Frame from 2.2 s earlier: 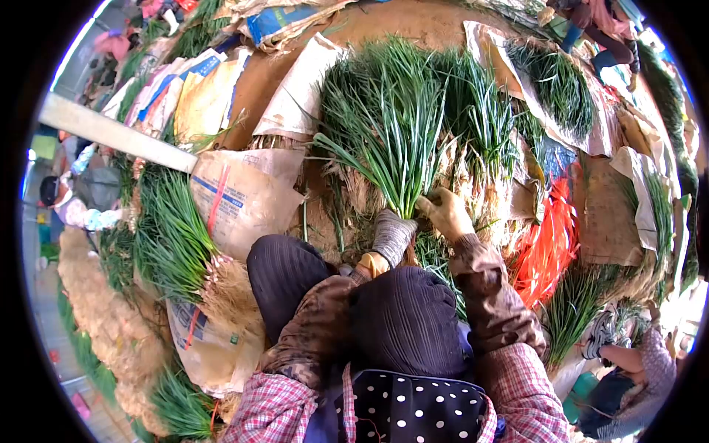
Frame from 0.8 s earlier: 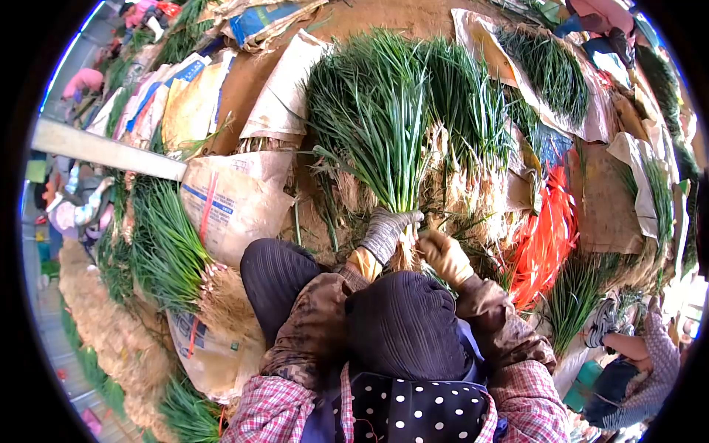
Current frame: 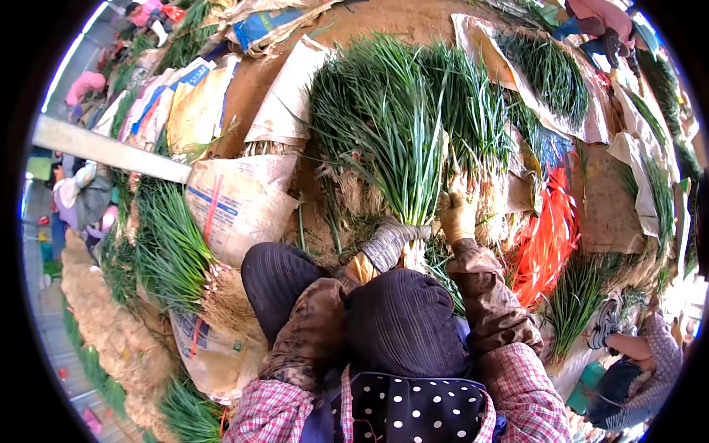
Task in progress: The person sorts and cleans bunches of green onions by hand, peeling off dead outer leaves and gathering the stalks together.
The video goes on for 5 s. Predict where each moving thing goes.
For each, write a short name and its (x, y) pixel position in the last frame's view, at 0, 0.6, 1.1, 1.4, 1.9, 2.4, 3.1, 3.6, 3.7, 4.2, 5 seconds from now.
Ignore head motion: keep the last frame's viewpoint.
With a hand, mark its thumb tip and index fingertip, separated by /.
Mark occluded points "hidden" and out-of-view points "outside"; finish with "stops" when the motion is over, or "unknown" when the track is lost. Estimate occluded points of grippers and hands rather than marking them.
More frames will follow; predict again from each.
large bunch of green onions: (408, 175) (373, 168) (383, 166) (379, 167) (367, 161) (391, 164) (351, 167) (361, 165) (359, 163) (370, 164) (380, 171)
small handful of green onions: hidden hidden hidden hidden hidden hidden hidden (411, 104) (418, 101) (477, 146) hidden
left hand: (426, 231)/(423, 223) (414, 210)/(411, 200) (416, 210)/(415, 201) (413, 207)/(412, 199) (405, 203)/(409, 196) (416, 210)/(418, 210) (388, 195)/(389, 182) (401, 201)/(406, 202) (400, 199)/(405, 199) (407, 206)/(409, 193) (416, 214)/(417, 202)
right hand: (440, 195)/(442, 204) (448, 181)/(453, 186) (426, 182)/(407, 194) (422, 184)/(411, 188) (433, 281)/(438, 274) (417, 192)/(420, 194) (467, 290)/(471, 289) (422, 145)/(440, 128) (423, 132)/(431, 129) (501, 183)/(497, 176) (488, 206)/(464, 184)

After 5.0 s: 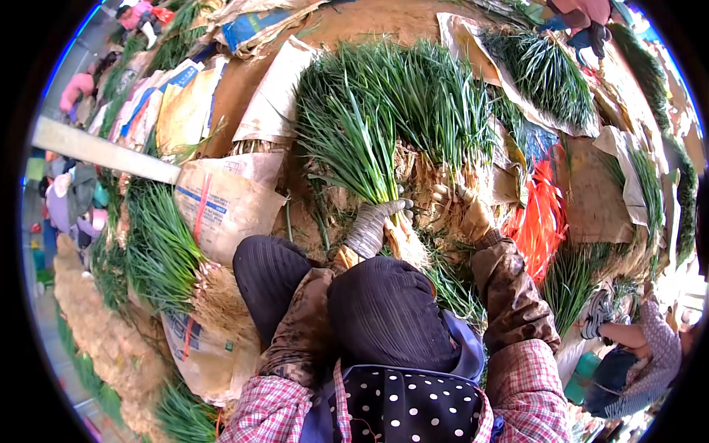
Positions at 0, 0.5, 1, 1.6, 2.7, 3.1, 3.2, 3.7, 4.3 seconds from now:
few green onion stalks: hidden hidden hidden (461, 133) (452, 135) (470, 157) (471, 159) (429, 127) (432, 155)
left hand: (401, 205)/(402, 193) (399, 203)/(400, 190) (399, 202)/(398, 189) (405, 212)/(406, 202) (401, 206)/(398, 193) (402, 207)/(399, 194) (402, 207)/(398, 194) (403, 208)/(400, 198) (405, 212)/(403, 209)
right hand: (472, 195)/(447, 175) (455, 149)/(455, 151) (457, 150)/(451, 151) (454, 159)/(449, 158) (439, 157)/(444, 157) (464, 177)/(457, 170) (452, 175)/(449, 174) (428, 155)/(431, 155) (412, 174)/(416, 179)

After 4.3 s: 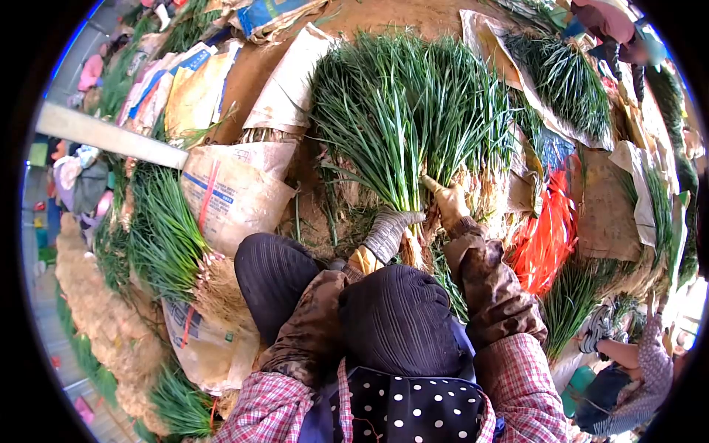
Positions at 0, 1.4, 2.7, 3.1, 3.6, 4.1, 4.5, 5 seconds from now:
large bunch of green onions: (393, 165) (390, 166) (368, 166) (379, 166) (397, 170) (398, 167) stops
few green onion stalks: (451, 157) (435, 172) hidden hidden hidden hidden hidden hidden
left hand: (420, 216)/(417, 212) (424, 214)/(415, 197) (404, 208)/(401, 197) (412, 211)/(411, 204) (424, 223)/(423, 216) (422, 221)/(419, 213) (419, 220)/(414, 208) (416, 219)/(418, 212)
right hand: (429, 176)/(432, 181) (448, 179)/(429, 177) (504, 392)/(506, 390) (443, 229)/(447, 220) (427, 242)/(424, 237) (429, 197)/(425, 194) (419, 187)/(418, 187) (419, 234)/(417, 229)

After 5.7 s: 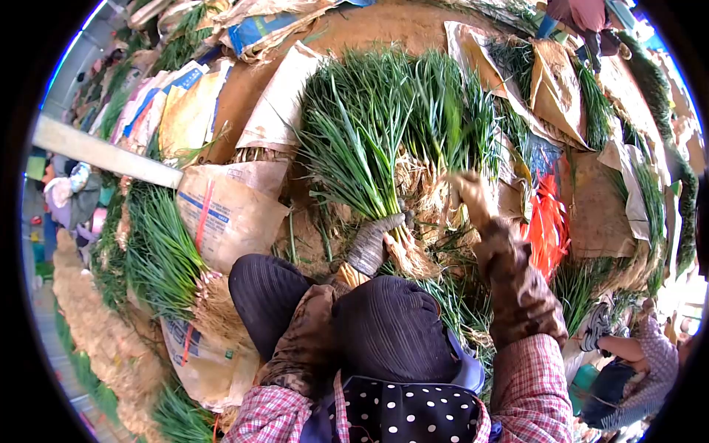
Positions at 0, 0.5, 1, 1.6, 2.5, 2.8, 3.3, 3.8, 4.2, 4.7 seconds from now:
large bunch of green onions: (366, 175) (378, 181) (385, 180) (380, 179) (380, 182) (379, 182) (372, 183) (379, 182) stops
left hand: (400, 216)/(407, 210) (412, 225)/(413, 218) (412, 225)/(416, 228) (409, 220)/(411, 217) (408, 227)/(413, 226) (409, 229)/(410, 229) (406, 229)/(408, 226) (407, 228)/(412, 227) (408, 230)/(400, 230) (407, 230)/(407, 223)
right hand: (449, 182)/(447, 183) (441, 210)/(452, 209) (428, 229)/(431, 226) (431, 194)/(424, 198) (432, 185)/(425, 191) (413, 201)/(412, 202) (426, 219)/(438, 217) (422, 236)/(420, 237) (411, 203)/(416, 203) (422, 207)/(410, 212)

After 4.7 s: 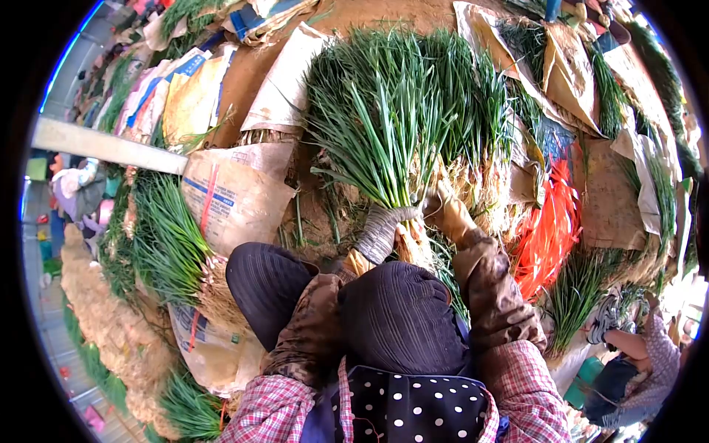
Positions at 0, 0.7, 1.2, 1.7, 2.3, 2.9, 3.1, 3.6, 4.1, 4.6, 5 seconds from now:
large bunch of green onions: (389, 164) (384, 165) (360, 160) (377, 162) (390, 169) (351, 161) (360, 164) (363, 159) (372, 154) (369, 159) (373, 163)
thick handful of green onions: hidden hidden hidden hidden hidden hidden hidden (416, 112) (449, 91) (468, 146) (456, 138)
left hand: (417, 212)/(417, 204) (416, 213)/(414, 203) (397, 202)/(397, 193) (407, 210)/(406, 198) (419, 222)/(419, 213) (392, 199)/(393, 177) (393, 202)/(396, 185) (401, 201)/(402, 186) (409, 204)/(415, 190) stops
right hand: (432, 188)/(420, 194) (421, 194)/(418, 196) (419, 180)/(421, 177) (421, 185)/(416, 183) (423, 222)/(424, 220) (455, 244)/(458, 249) (467, 320)/(471, 317) (404, 169)/(436, 140) (472, 168)/(465, 159) (493, 204)/(502, 188) (463, 161)/(469, 156)

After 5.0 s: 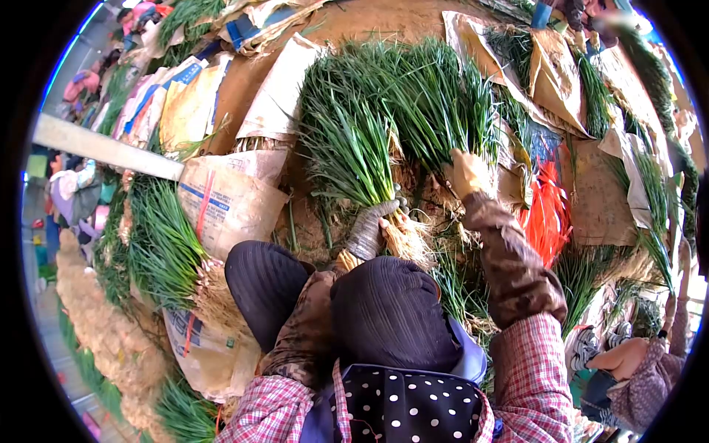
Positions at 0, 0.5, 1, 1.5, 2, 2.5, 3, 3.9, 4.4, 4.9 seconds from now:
left hand: (398, 203)/(400, 193) (409, 212)/(414, 219) (402, 213)/(405, 208) (396, 210)/(398, 199) (401, 214)/(405, 208) (387, 213)/(396, 204) (390, 213)/(395, 208) (394, 217)/(402, 210) (395, 219)/(397, 209) (392, 217)/(395, 209)
right hand: (451, 163)/(456, 159) (414, 178)/(416, 177) (432, 225)/(438, 221) (444, 162)/(445, 163) (411, 184)/(406, 177) (429, 172)/(422, 178) (407, 194)/(407, 193) (413, 219)/(418, 218) (403, 198)/(412, 201) (403, 185)/(399, 187)

